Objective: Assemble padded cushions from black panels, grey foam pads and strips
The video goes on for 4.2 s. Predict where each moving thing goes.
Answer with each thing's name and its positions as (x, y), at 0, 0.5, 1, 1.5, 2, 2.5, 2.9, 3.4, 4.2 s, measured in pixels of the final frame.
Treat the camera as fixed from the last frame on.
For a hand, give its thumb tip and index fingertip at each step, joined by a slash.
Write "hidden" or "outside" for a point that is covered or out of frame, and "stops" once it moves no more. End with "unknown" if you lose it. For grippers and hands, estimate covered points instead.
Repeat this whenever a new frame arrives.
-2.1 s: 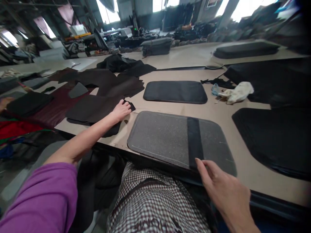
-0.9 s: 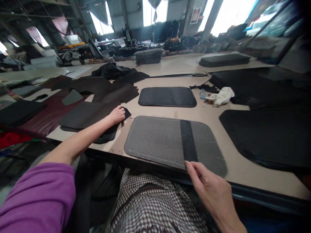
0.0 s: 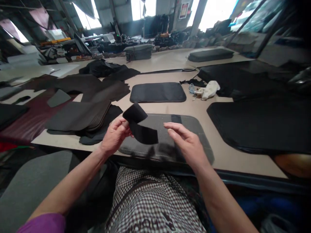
black fabric strip: (137, 124) (158, 151) (146, 140) (144, 133) (144, 129) (144, 127) (144, 127) (143, 129) (139, 133)
left hand: (129, 122)/(130, 122) (145, 145)/(148, 147) (144, 121)/(142, 124) (143, 113)/(141, 115) (145, 113)/(142, 115) (145, 113)/(142, 114) (145, 112)/(142, 114) (145, 114)/(143, 114) (144, 122)/(144, 119)
right hand: (169, 132)/(165, 129) (155, 143)/(148, 142) (150, 145)/(150, 137) (150, 144)/(148, 139) (148, 146)/(145, 146) (147, 143)/(144, 143) (147, 142)/(144, 142) (146, 140)/(144, 142) (140, 148)/(141, 149)

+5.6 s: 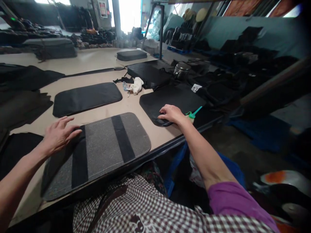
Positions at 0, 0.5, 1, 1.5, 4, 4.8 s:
black panel with printed lettering: (173, 102) (177, 101) (152, 109) (143, 113) (108, 145) (112, 143)
left hand: (78, 131)/(79, 128) (116, 121)/(116, 119) (133, 108)/(128, 110) (120, 114)/(119, 113) (51, 158)/(51, 159) (53, 163)/(46, 168)
right hand: (160, 116)/(161, 114) (163, 105)/(160, 105) (145, 108)/(144, 110) (166, 105)/(172, 102) (137, 133)/(143, 130) (136, 135)/(142, 124)

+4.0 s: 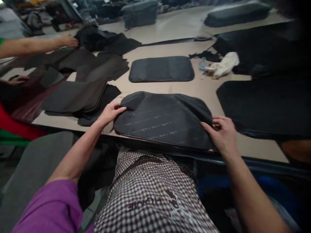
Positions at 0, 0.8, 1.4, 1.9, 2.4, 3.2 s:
left hand: (126, 109)/(124, 110) (124, 113)/(120, 114) (125, 113)/(121, 101) (126, 114)/(127, 110) (161, 119)/(161, 112) (141, 115)/(136, 104)
right hand: (202, 123)/(208, 124) (200, 125)/(210, 117) (201, 123)/(212, 108) (206, 120)/(197, 116) (188, 113)/(188, 107) (185, 117)/(190, 105)

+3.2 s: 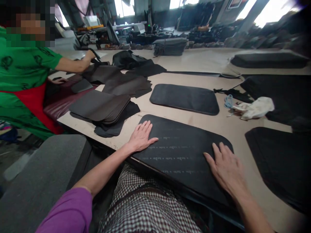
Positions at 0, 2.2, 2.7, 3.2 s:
dark grey foam pad: (100, 105) (108, 98) (210, 122) (178, 150)
left hand: (157, 139)/(153, 126) (114, 86)/(114, 87) (141, 91)/(142, 91) (145, 130)/(141, 131)

